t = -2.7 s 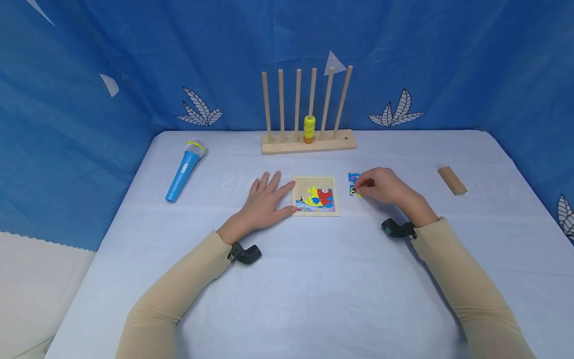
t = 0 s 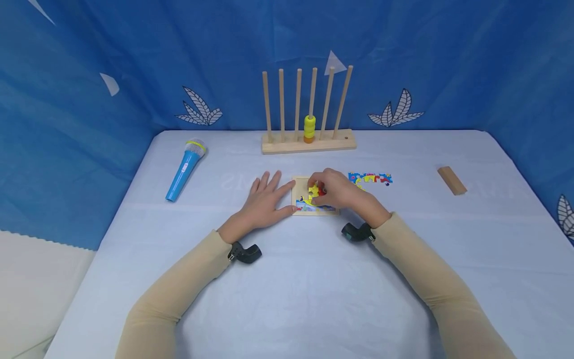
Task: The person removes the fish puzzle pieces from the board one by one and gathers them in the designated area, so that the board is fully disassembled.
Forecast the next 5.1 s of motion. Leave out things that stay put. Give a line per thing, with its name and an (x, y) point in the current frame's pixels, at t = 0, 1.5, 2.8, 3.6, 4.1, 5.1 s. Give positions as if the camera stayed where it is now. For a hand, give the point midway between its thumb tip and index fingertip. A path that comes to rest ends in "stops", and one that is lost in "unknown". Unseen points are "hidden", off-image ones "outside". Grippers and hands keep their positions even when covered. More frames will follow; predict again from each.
yellow fish body puzzle piece: (314, 191) (330, 173) (369, 189) (369, 189) (369, 189) hidden
right hand: (310, 196) (328, 176) (376, 189) (375, 190) (375, 188) (325, 188)

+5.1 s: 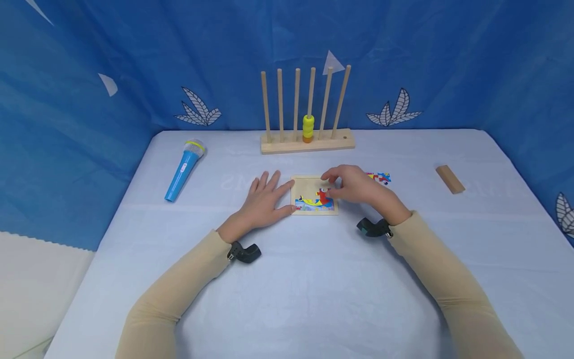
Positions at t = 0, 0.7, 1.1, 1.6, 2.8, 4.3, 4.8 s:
red fish tail puzzle piece: (324, 193) (324, 193) (324, 192) (326, 190) (381, 181) (382, 188) (383, 188)
right hand: (324, 188) (321, 196) (321, 196) (322, 197) (382, 179) (389, 188) (390, 188)

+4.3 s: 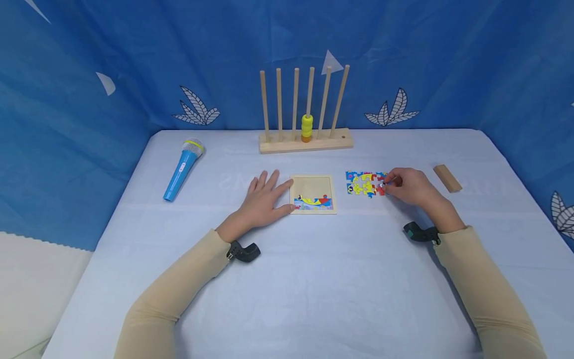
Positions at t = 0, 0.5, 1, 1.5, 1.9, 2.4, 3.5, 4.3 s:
light blue corner puzzle piece with pink spot: (300, 202) (300, 202) (300, 202) (300, 202) (300, 202) (300, 202) (301, 201) (335, 189)
right hand: (388, 187) (388, 187) (387, 187) (386, 183) (340, 180) (298, 195) (294, 205) (338, 188)

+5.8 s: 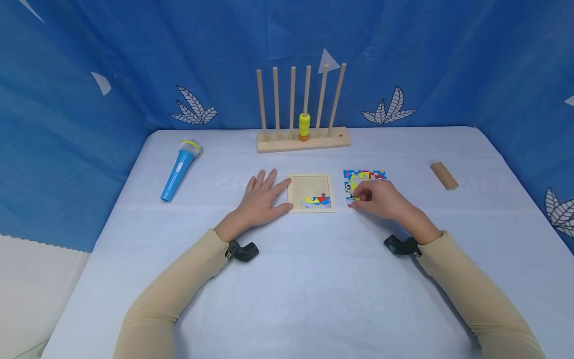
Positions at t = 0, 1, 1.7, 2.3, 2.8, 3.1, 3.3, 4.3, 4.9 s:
yellow and blue fish belly puzzle piece: (310, 202) (310, 202) (310, 202) (310, 202) (311, 200) (309, 200) (309, 200) (367, 192) (367, 198)
right hand: (354, 204) (356, 201) (323, 187) (306, 203) (306, 205) (306, 204) (306, 204) (370, 189) (370, 198)

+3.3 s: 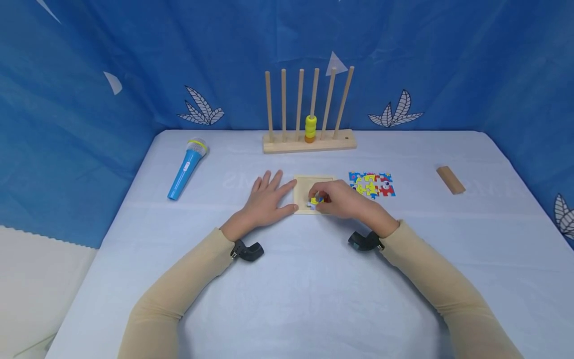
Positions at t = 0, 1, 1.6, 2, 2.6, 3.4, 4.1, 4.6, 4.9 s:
yellow and blue fish belly puzzle piece: (315, 201) (373, 194) (373, 201) stops
right hand: (312, 205) (376, 192) (376, 201) (375, 201) (377, 202) (376, 199) (340, 186) (327, 193) (326, 203)

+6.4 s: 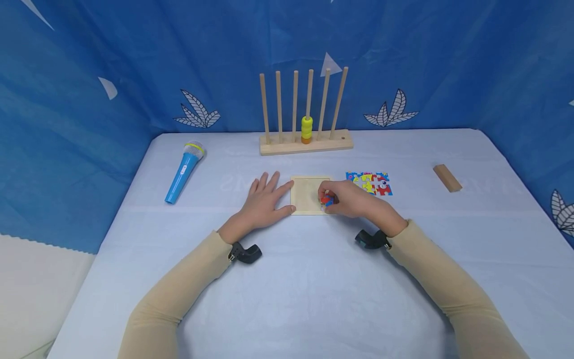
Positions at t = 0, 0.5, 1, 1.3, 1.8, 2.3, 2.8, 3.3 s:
red and blue corner puzzle piece: (328, 199) (326, 198) (363, 189) (391, 193) (388, 198) stops
right hand: (323, 207) (323, 206) (361, 192) (390, 196) (386, 201) (389, 198) (390, 201) (391, 202)

